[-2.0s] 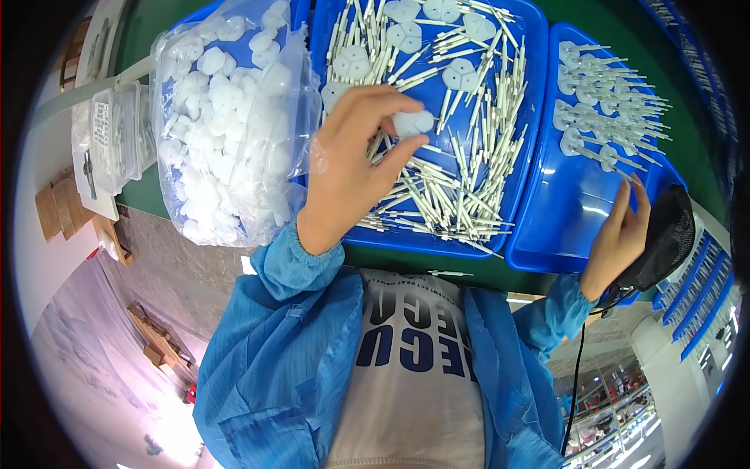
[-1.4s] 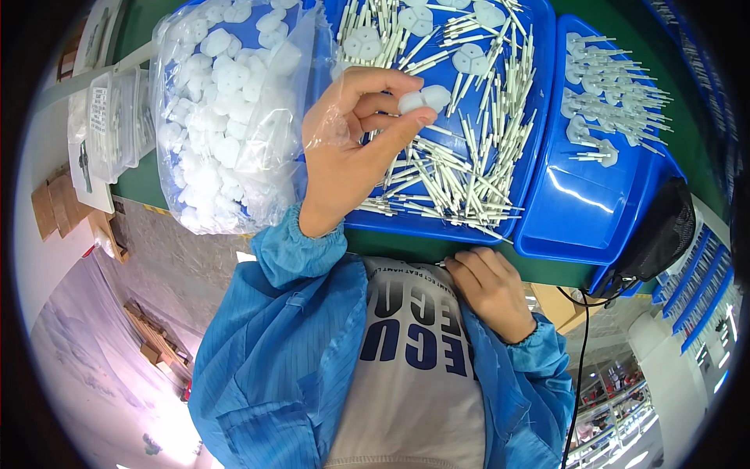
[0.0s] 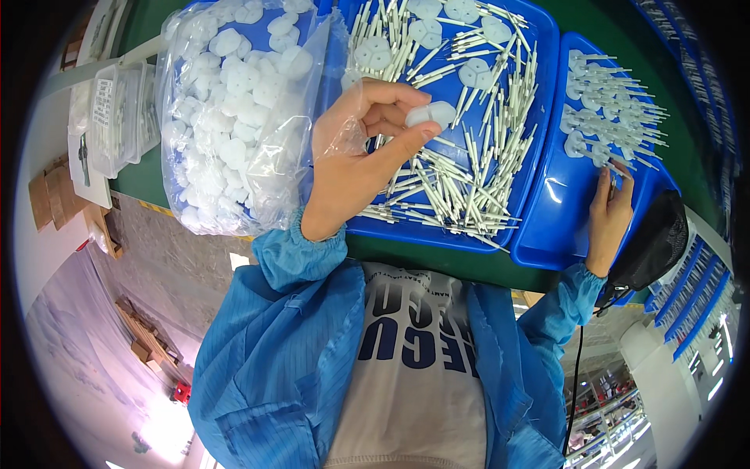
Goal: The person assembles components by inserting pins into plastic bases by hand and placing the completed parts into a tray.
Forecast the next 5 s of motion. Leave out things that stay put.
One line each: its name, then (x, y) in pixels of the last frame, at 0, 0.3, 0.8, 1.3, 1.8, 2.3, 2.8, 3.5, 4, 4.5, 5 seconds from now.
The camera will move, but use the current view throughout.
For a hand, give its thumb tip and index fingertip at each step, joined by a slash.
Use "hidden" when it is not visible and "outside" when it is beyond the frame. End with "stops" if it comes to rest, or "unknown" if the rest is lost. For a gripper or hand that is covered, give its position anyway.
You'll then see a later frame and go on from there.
white plastic disc base: (431, 116) (421, 110) (451, 323) (455, 273) (427, 116) (434, 116) (422, 103) (425, 103) (428, 107) (438, 116) (440, 133)
thin white pin: (614, 171) (619, 225) (473, 189) (509, 166) (451, 141) (452, 144) (493, 108) (507, 109) stops
thin white pin: hidden hidden hidden hidden hidden hidden hidden (461, 148) (449, 133) (457, 127) (454, 146)
left hand: (430, 134)/(419, 99) (420, 123)/(411, 87) (433, 343)/(466, 331) (448, 280)/(467, 267) (413, 125)/(411, 90) (422, 133)/(418, 95) (409, 117)/(408, 87) (416, 117)/(412, 87) (418, 122)/(412, 90) (432, 136)/(430, 106) (428, 143)/(427, 117)
right hand: (605, 173)/(611, 162) (611, 213)/(608, 216) (449, 185)/(428, 201) (498, 163)/(475, 176) (444, 158)/(444, 142) (455, 151)/(445, 152) (476, 137)/(483, 114) (451, 166)/(466, 140) (449, 147)/(449, 142) (457, 140)/(454, 142) (446, 156)/(447, 134)

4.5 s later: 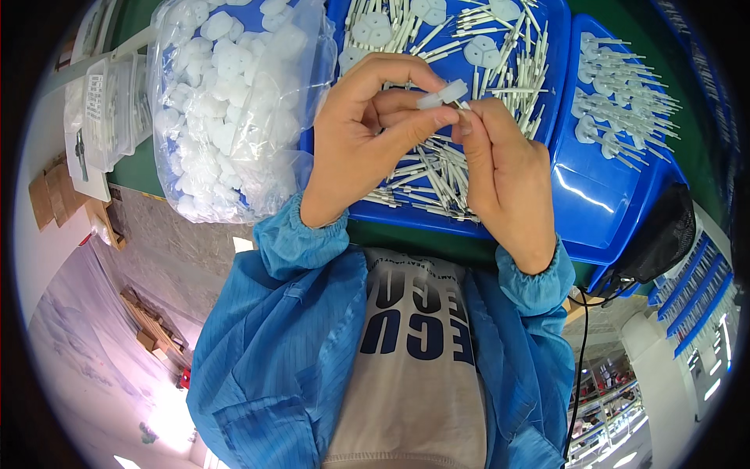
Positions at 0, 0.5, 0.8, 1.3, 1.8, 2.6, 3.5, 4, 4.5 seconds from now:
white plastic disc base: (443, 95) (444, 112) (444, 123) (445, 130) (417, 90) (429, 80) (447, 108) (449, 112) (455, 108)
thin white pin: (463, 107) (460, 128) (451, 131) (436, 137) (420, 143) (433, 132) (429, 164) hidden hidden
left hand: (436, 116)/(434, 84) (432, 124)/(431, 95) (470, 164)/(450, 100) (453, 159)/(445, 145) (404, 108)/(400, 74) (400, 94)/(405, 62) (434, 129)/(435, 95) (447, 144)/(441, 96) (445, 134)/(448, 119)
right hand: (463, 121)/(460, 123) (451, 138)/(453, 114) (450, 146)/(453, 117) (457, 146)/(455, 143) (461, 140)/(449, 119) (451, 126)/(454, 121) (454, 137)/(459, 122) (451, 134)/(459, 111) (461, 144)/(458, 114)

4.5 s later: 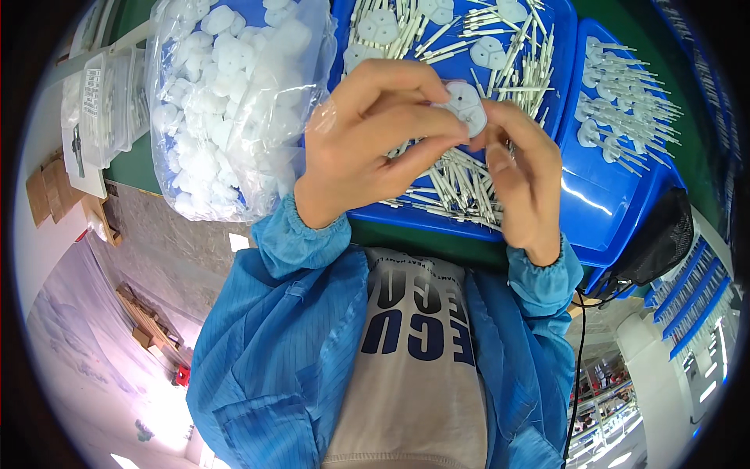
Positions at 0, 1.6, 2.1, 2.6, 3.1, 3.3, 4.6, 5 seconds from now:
white plastic disc base: (462, 109) (414, 59) (425, 63) (428, 69) (432, 109) (438, 119) (495, 169) (655, 195)
thin white pin: hidden (413, 112) (425, 116) (424, 124) (438, 177) (424, 180) (478, 230) (661, 225)
thin white pin: hidden (418, 123) (431, 126) (428, 132) (450, 179) (457, 185) (499, 223) (666, 225)
thin white pin: hidden (464, 119) (458, 115) (476, 130) (457, 122) (460, 142) (515, 229) (669, 224)
left hand: (450, 135)/(455, 121) (383, 73)/(389, 44) (394, 75)/(398, 49) (394, 80)/(402, 52) (422, 126)/(422, 87) (434, 145)/(428, 102) (496, 196)/(473, 150) (404, 76)/(372, 22)
right hand: (466, 146)/(464, 115) (444, 122)/(465, 100) (448, 114)/(454, 101) (449, 120)/(460, 118) (449, 138)/(454, 132) (440, 165)/(444, 153) (496, 169)/(520, 132) (634, 192)/(638, 195)

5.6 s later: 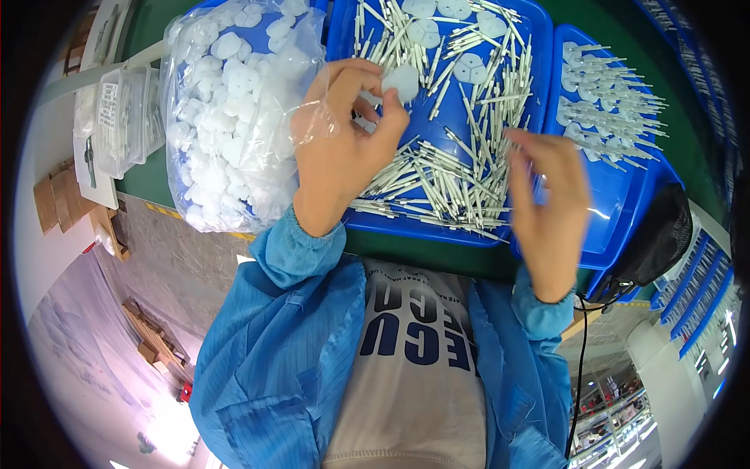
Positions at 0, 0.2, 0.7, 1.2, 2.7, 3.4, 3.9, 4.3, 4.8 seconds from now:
white plastic disc base: (401, 82) (419, 113) (434, 116) (427, 100) (436, 138) (438, 133) (438, 136) (445, 130) (396, 127)
thin white pin: hidden (459, 136) (483, 130) (451, 126) hidden hidden hidden hidden (402, 185)
left hand: (391, 98)/(379, 93) (412, 125)/(394, 97) (422, 127)/(427, 102) (417, 111)/(410, 76) (449, 166)/(443, 134) (440, 172)/(424, 150) (442, 170)/(424, 152) (438, 160)/(422, 156) (396, 159)/(390, 116)
right hand: (508, 159)/(519, 138) (468, 147)/(470, 133) (475, 145)/(466, 133) (438, 140)/(449, 136) (450, 158)/(451, 138) (495, 133)/(522, 149) (492, 147)/(499, 151) (466, 145)/(460, 132) (461, 133)/(448, 108)

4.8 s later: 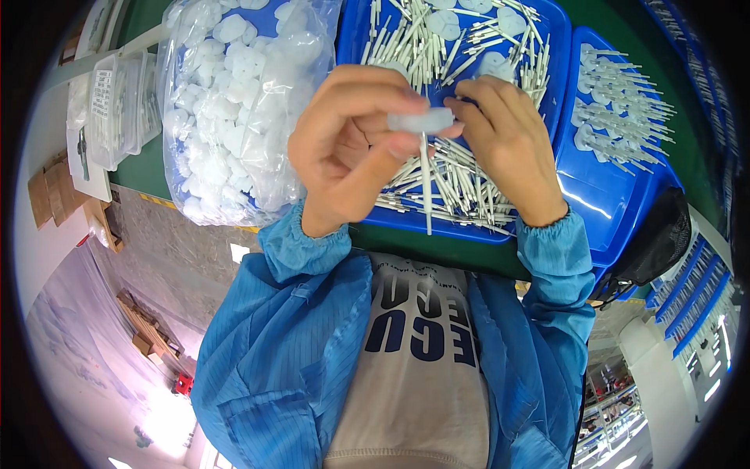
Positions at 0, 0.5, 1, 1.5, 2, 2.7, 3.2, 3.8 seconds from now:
white plastic disc base: (421, 121) (436, 87) (451, 106) (446, 118) (456, 139) (468, 141) (474, 156) (498, 180)
thin white pin: (425, 182) (434, 135) (446, 149) (428, 171) hidden hidden (465, 209) hidden
thin white pin: hidden (466, 118) (484, 138) (468, 129) hidden hidden (489, 209) hidden
left hand: (419, 154)/(415, 109) (407, 99)/(416, 69) (433, 122)/(443, 93) (436, 133)/(438, 109) (459, 163)/(461, 119) (447, 165)/(460, 160) (466, 196)/(463, 172) (483, 204)/(481, 170)
right hand: (474, 127)/(462, 101) (452, 132)/(462, 125) (464, 134)/(468, 131) (452, 144)/(458, 135) (457, 160)/(463, 136) (491, 139)/(504, 136) (481, 162)/(498, 130) (488, 208)/(505, 143)

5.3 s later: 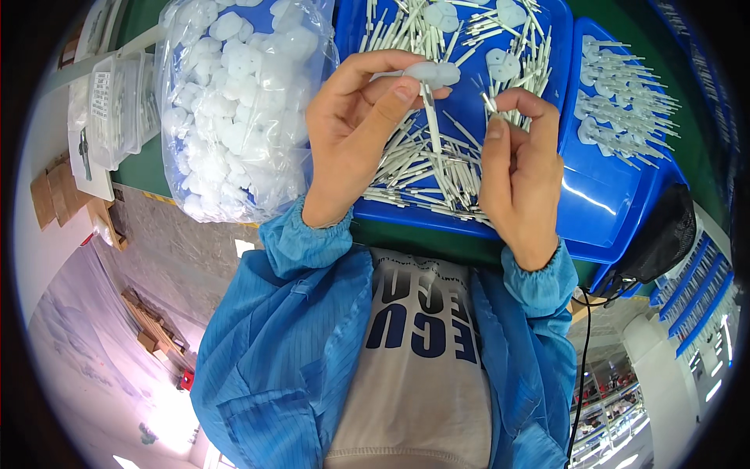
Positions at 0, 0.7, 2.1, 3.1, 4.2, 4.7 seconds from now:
white plastic disc base: (430, 74) (451, 87) (466, 133) (624, 149) hidden hidden
white plastic disc base: (386, 70) (386, 70) (386, 70) (399, 66) (437, 87) (444, 87)
thin white pin: (431, 121) (450, 139) hidden hidden hidden hidden
thin white pin: (436, 130) (455, 147) hidden hidden hidden hidden
thin white pin: (490, 107) (487, 140) hidden hidden hidden hidden
left hand: (410, 89)/(418, 59) (432, 107)/(440, 73) (459, 168)/(463, 146) (406, 83)/(402, 48) (430, 95)/(425, 65) (435, 94)/(430, 68)
right hand: (483, 124)/(491, 116) (466, 136)/(476, 138) (474, 162)/(477, 150) (633, 169)/(637, 172) (504, 115)/(504, 110) (463, 122)/(468, 118)

